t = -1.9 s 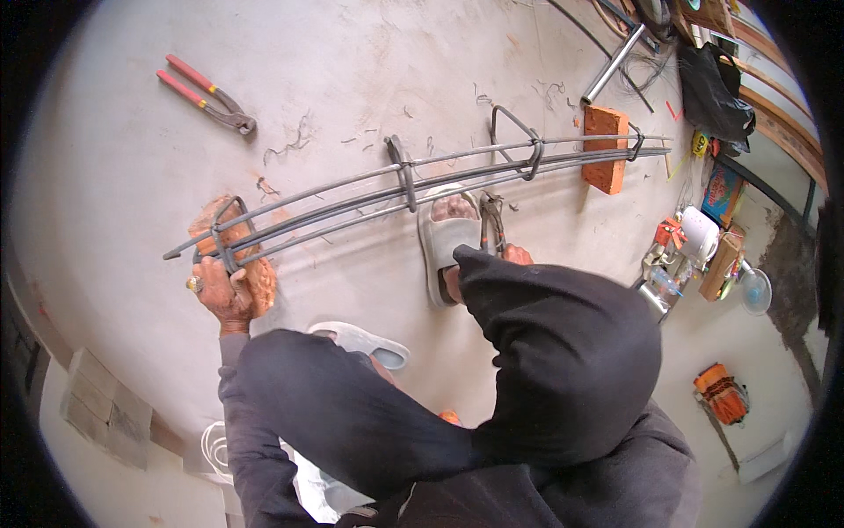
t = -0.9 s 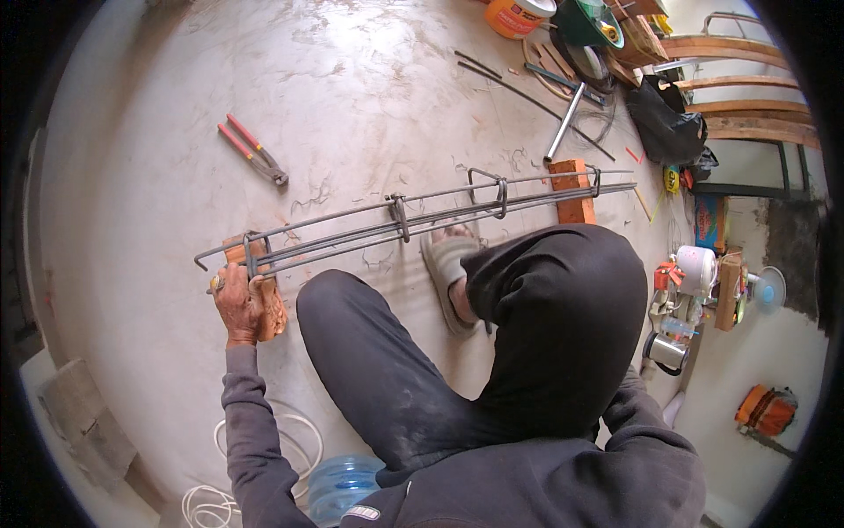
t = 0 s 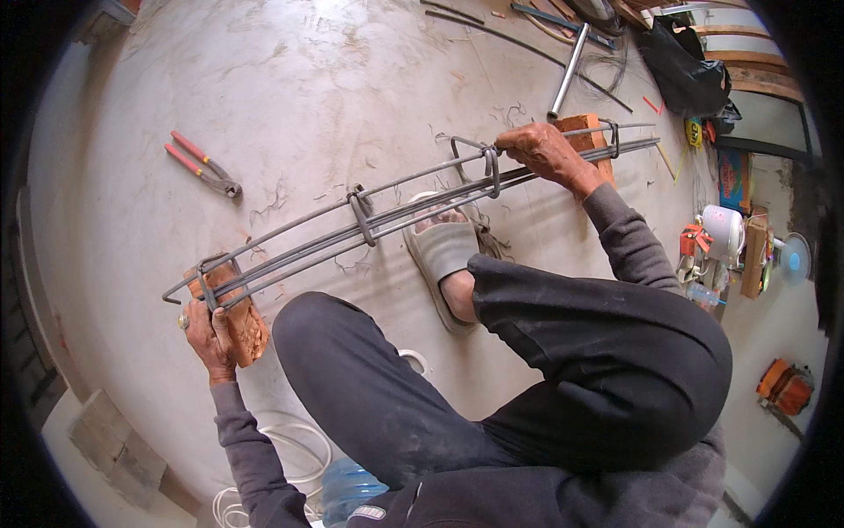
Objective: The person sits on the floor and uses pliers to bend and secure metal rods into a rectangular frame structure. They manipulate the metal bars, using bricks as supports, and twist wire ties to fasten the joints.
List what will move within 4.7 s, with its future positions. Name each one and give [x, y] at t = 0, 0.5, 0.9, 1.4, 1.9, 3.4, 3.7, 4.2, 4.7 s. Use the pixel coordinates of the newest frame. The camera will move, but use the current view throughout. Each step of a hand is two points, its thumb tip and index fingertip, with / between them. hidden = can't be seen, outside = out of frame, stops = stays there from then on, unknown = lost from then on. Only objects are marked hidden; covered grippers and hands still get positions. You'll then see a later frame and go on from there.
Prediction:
steel rebar frame with stirrups: [369, 222] [367, 221] [366, 220] [367, 220] [395, 212] [369, 207] [370, 208] [377, 207] [364, 206]
dark-handled pincer pliers: [487, 240] [487, 240] [487, 240] [487, 240] [487, 240] [544, 231] [544, 233] [532, 234] [536, 236]
thin piece of tie wire: hidden hidden hidden [550, 242] [536, 229] [553, 201] stops
left hand: [219, 306]/[213, 312] [222, 309]/[211, 314] [220, 306]/[212, 311] [218, 305]/[209, 312] [387, 196]/[371, 184] [435, 167]/[417, 172] stops
right hand: [510, 149]/[505, 148] [506, 264]/[500, 248] [497, 270]/[499, 253] [567, 232]/[559, 239] [569, 202]/[559, 206] [552, 262]/[553, 233] [542, 260]/[544, 238] [538, 262]/[542, 233] [535, 265]/[543, 236]

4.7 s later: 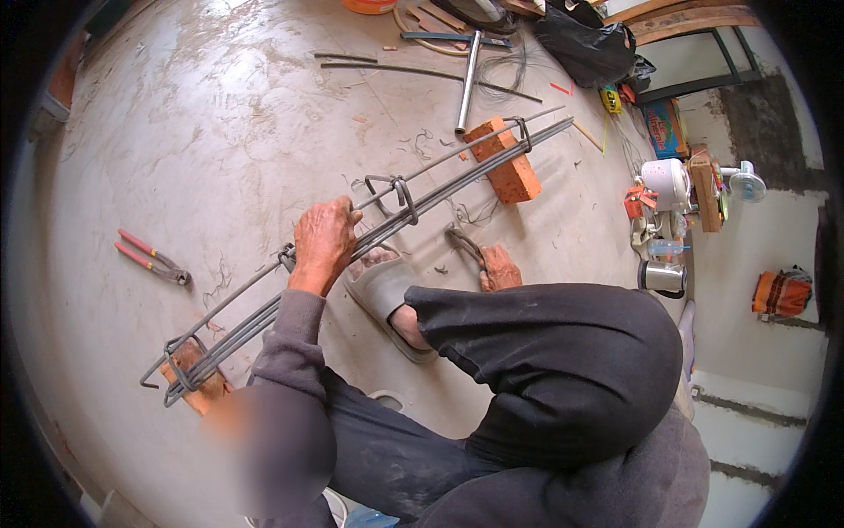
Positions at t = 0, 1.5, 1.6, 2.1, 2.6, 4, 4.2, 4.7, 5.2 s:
steel rebar frame with stirrups: [301, 267] [300, 272] [300, 270] [307, 265] [304, 254] [316, 239] [314, 247] [313, 252] [310, 238]
smooth orange brick: [504, 160] [504, 160] [504, 160] [504, 160] [504, 160] [529, 165] [525, 164] [510, 159] [506, 156]
left hand: [356, 214]/[341, 221] [370, 235]/[344, 229] [369, 248]/[346, 228] [372, 246]/[348, 220] [339, 234]/[340, 221] [315, 245]/[318, 228] [313, 253]/[319, 235] [312, 254]/[317, 242] [312, 247]/[310, 234]
right hand: [482, 277]/[482, 248] [469, 170]/[458, 166] [469, 168]/[460, 164] [472, 174]/[468, 160] [477, 168]/[467, 150] [535, 179]/[551, 174] [531, 175]/[547, 167] [523, 173]/[536, 160] [517, 174]/[531, 159]

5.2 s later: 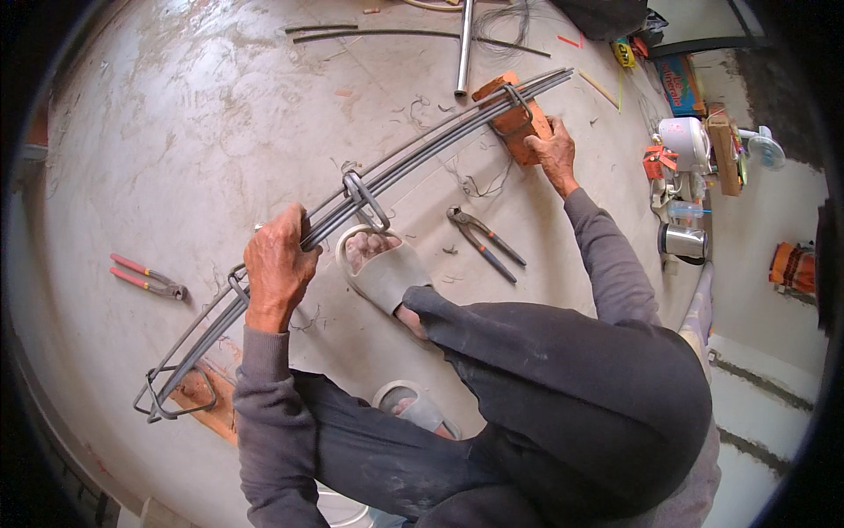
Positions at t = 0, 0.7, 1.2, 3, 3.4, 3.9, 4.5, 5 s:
steel rebar frame with stirrups: [298, 238] [289, 239] [281, 252] [286, 244] [288, 245] [281, 252] stops
dark-handled pincer pliers: [481, 239] [481, 239] [477, 234] [568, 124] [564, 121] [550, 128] [553, 151] [561, 147]
left hand: [301, 246]/[297, 234] [324, 243]/[296, 232] [310, 211]/[293, 225] [321, 203]/[301, 220] [320, 205]/[304, 219] [307, 209]/[293, 228] stops
right hand: [528, 138]/[542, 120] [538, 144]/[551, 119] [479, 267]/[481, 225] [569, 132]/[563, 131] [569, 126]/[565, 129] [562, 134]/[557, 135] [548, 150]/[545, 143] [559, 152]/[555, 146]

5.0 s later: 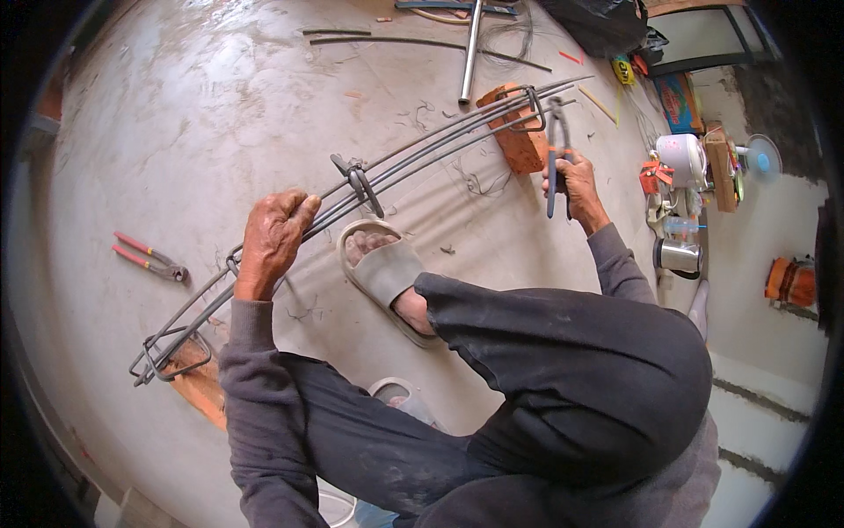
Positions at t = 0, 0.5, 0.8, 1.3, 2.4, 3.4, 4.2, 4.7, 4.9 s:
steel rebar frame with stirrups: [285, 235] [283, 237] [280, 237] [281, 236] [269, 245] [273, 240] stops
dark-handled pincer pliers: [558, 153] [556, 131] [554, 123] [567, 115] [545, 120] [532, 141] [532, 138] stops
right hand: [556, 160]/[552, 155] [568, 131]/[566, 134] [568, 127]/[565, 129] [575, 117]/[573, 119] [554, 123]/[555, 128] [532, 151]/[526, 145] [533, 144]/[525, 138] [539, 142]/[531, 135] [540, 145]/[531, 139]

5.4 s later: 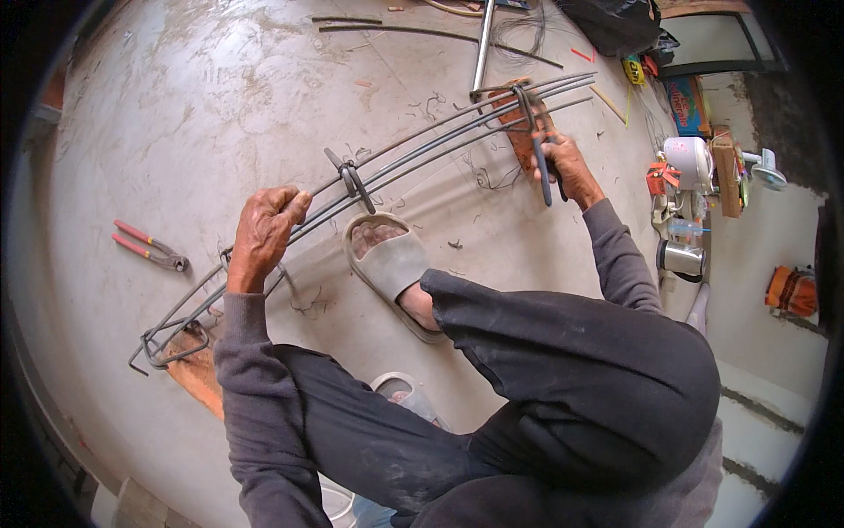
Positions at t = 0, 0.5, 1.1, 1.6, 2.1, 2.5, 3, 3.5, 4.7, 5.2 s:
dark-handled pincer pliers: [542, 145] [557, 139] [549, 130] [529, 132] [524, 209] [486, 217] stops
left hand: [306, 193]/[288, 221] [304, 192]/[285, 217] [312, 190]/[292, 216] [305, 191]/[284, 217] [306, 188]/[290, 214] [309, 185]/[293, 212] [311, 186]/[303, 198] [303, 187]/[296, 203] [164, 247]/[141, 230] [185, 379]/[187, 373]
right hand: [540, 145]/[536, 141] [559, 152]/[553, 148] [551, 139]/[545, 135] [541, 140]/[532, 136] [539, 219]/[532, 215] [532, 176]/[532, 150] [527, 113]/[521, 120] [536, 94]/[542, 111] [529, 90]/[526, 78] [384, 145]/[388, 138]

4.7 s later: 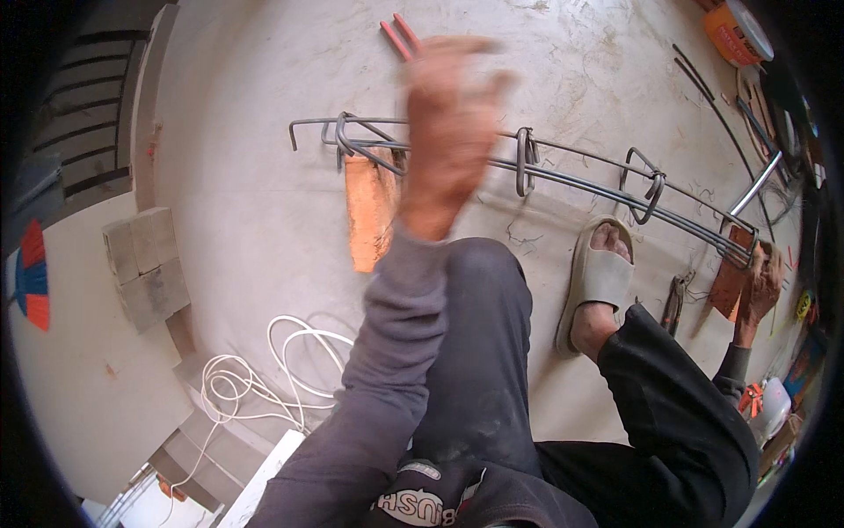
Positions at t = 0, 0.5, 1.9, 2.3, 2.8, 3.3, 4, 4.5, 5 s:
steel rebar frame with stirrups: [530, 161] [530, 159] [554, 174] [580, 202] [583, 220] [576, 222] stops
left hand: [508, 81]/[495, 46] [357, 186]/[351, 182] [348, 152]/[351, 153] [317, 187]/[320, 184] [366, 235]/[364, 225] [382, 234]/[377, 227] [382, 211]/[372, 225] [378, 209]/[370, 223] [380, 216]/[373, 225]
right hand: [760, 252]/[764, 242] [671, 191]/[674, 188] [691, 245]/[697, 236] [712, 262]/[714, 246] [701, 264]/[705, 252] [696, 263]/[698, 252] [693, 258]/[697, 251] [693, 254]/[697, 249] [692, 250]/[697, 249]

